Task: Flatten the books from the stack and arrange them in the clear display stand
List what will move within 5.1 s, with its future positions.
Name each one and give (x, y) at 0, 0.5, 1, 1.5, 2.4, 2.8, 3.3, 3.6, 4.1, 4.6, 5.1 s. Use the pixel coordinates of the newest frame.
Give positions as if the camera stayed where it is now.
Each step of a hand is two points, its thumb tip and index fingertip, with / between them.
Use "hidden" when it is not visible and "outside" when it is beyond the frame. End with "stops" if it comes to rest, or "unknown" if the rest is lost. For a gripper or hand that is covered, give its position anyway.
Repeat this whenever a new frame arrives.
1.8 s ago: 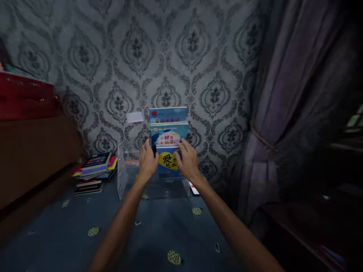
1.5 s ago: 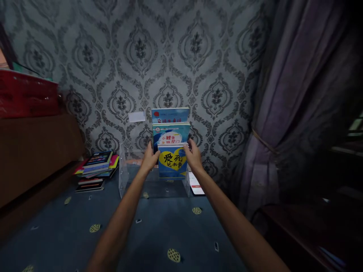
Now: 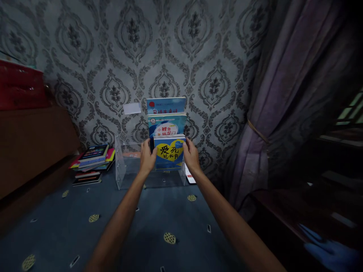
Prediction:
left hand: (155, 148)/(151, 138) (156, 150)/(155, 139) (157, 151)/(156, 139) (148, 152)/(148, 143) (150, 166)/(154, 160) (154, 164)/(157, 157) (128, 175)/(133, 168) (101, 177)/(104, 169) (97, 171)/(94, 162) (104, 155)/(99, 151) (101, 161)/(97, 156)
right hand: (183, 142)/(182, 137) (183, 147)/(180, 141) (183, 149)/(180, 141) (167, 146)/(164, 136) (183, 155)/(189, 145) (180, 163)/(181, 156) (159, 201)/(156, 188) (152, 215)/(146, 206) (151, 216)/(144, 212) stops

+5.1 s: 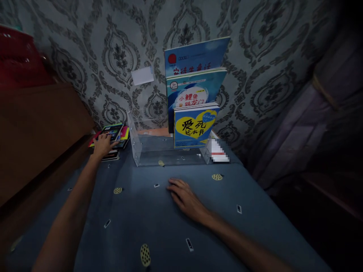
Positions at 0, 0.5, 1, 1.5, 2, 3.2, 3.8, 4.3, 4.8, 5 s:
dark book with Earth cover: (110, 134) (110, 134) (108, 138) (110, 147) (112, 158) (117, 177) (119, 194) (135, 204) (168, 203) (179, 199)
left hand: (117, 141)/(112, 136) (113, 141)/(114, 138) (109, 146)/(115, 137) (113, 157)/(116, 148) (115, 170)/(118, 159) (120, 163)/(120, 158) (124, 176)/(123, 168) (142, 184)/(141, 173) (172, 180)/(169, 170) (182, 177)/(177, 168)
right hand: (173, 193)/(165, 189) (173, 193)/(165, 189) (173, 193)/(166, 189) (172, 193)/(166, 189) (171, 194)/(165, 189) (171, 195)/(164, 190) (171, 194)/(164, 190) (173, 191)/(167, 184) (192, 182)/(186, 175) (194, 180)/(188, 172)

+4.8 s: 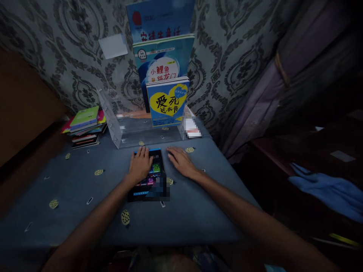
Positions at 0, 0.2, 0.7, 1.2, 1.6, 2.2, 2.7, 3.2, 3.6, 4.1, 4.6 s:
dark book with Earth cover: (147, 175) (157, 171) (164, 169) (165, 169) (164, 171) (164, 169) (163, 168) (162, 169) stops
left hand: (152, 156)/(149, 148) (161, 153)/(156, 145) (151, 152)/(153, 147) (150, 154)/(151, 150) (150, 154)/(152, 149) (150, 155)/(154, 149) (150, 155)/(155, 149) (159, 155)/(162, 149) (165, 156)/(171, 150) (173, 158)/(177, 151) (174, 159)/(177, 151)
right hand: (168, 155)/(164, 150) (171, 153)/(166, 147) (164, 158)/(159, 153) (155, 159)/(152, 150) (164, 156)/(163, 147) (170, 150)/(164, 145) (173, 145)/(167, 142) (174, 144)/(168, 140) (177, 143)/(171, 140) (178, 148)/(172, 145) (177, 149)/(171, 148)

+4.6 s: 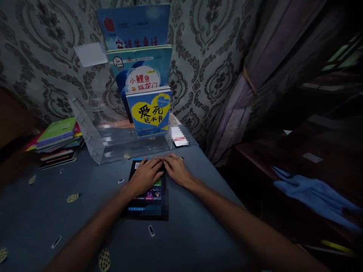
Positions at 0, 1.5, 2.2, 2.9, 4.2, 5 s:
left hand: (162, 172)/(164, 163) (162, 180)/(166, 169) (163, 177)/(166, 173) (164, 178)/(166, 173) (166, 188)/(168, 179) (168, 196)/(170, 188)
right hand: (164, 161)/(158, 160) (164, 164)/(157, 162) (163, 163)/(157, 160) (163, 164)/(157, 160) (167, 174)/(160, 172) (171, 185)/(163, 184)

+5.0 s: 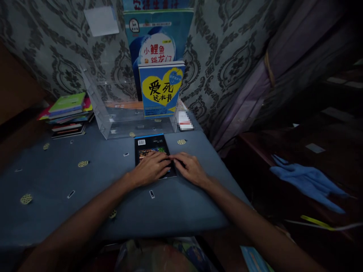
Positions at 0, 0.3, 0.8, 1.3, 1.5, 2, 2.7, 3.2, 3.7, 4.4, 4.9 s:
left hand: (170, 168)/(172, 164) (170, 168)/(172, 164) (171, 171)/(172, 167) (172, 181)/(173, 173) (172, 179)/(172, 176) (170, 184)/(175, 179) (161, 191)/(165, 180) (154, 192)/(155, 182) (142, 193)/(145, 183) (128, 190)/(138, 178) (131, 184)/(141, 176)
right hand: (174, 160)/(167, 159) (174, 160)/(166, 159) (175, 163)/(167, 161) (177, 167)/(168, 165) (178, 172)/(169, 169) (179, 178)/(169, 175) (174, 187)/(163, 183) (163, 192)/(152, 190) (150, 193)/(142, 192) (146, 188)/(135, 186) (143, 188)/(133, 185)

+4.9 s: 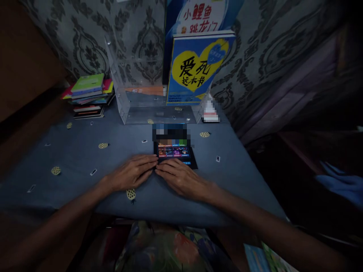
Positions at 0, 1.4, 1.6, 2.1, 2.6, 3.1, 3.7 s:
left hand: (151, 172)/(162, 164) (158, 144)/(163, 141) (157, 138)/(161, 134) (157, 133)/(161, 130) (162, 132)/(166, 128) (176, 132)/(181, 127) (182, 131)/(189, 127)
right hand: (163, 177)/(153, 172) (158, 168)/(153, 164) (159, 165)/(154, 159) (159, 163)/(153, 159) (159, 164)/(153, 158) (158, 164)/(153, 158) (157, 171)/(153, 158)

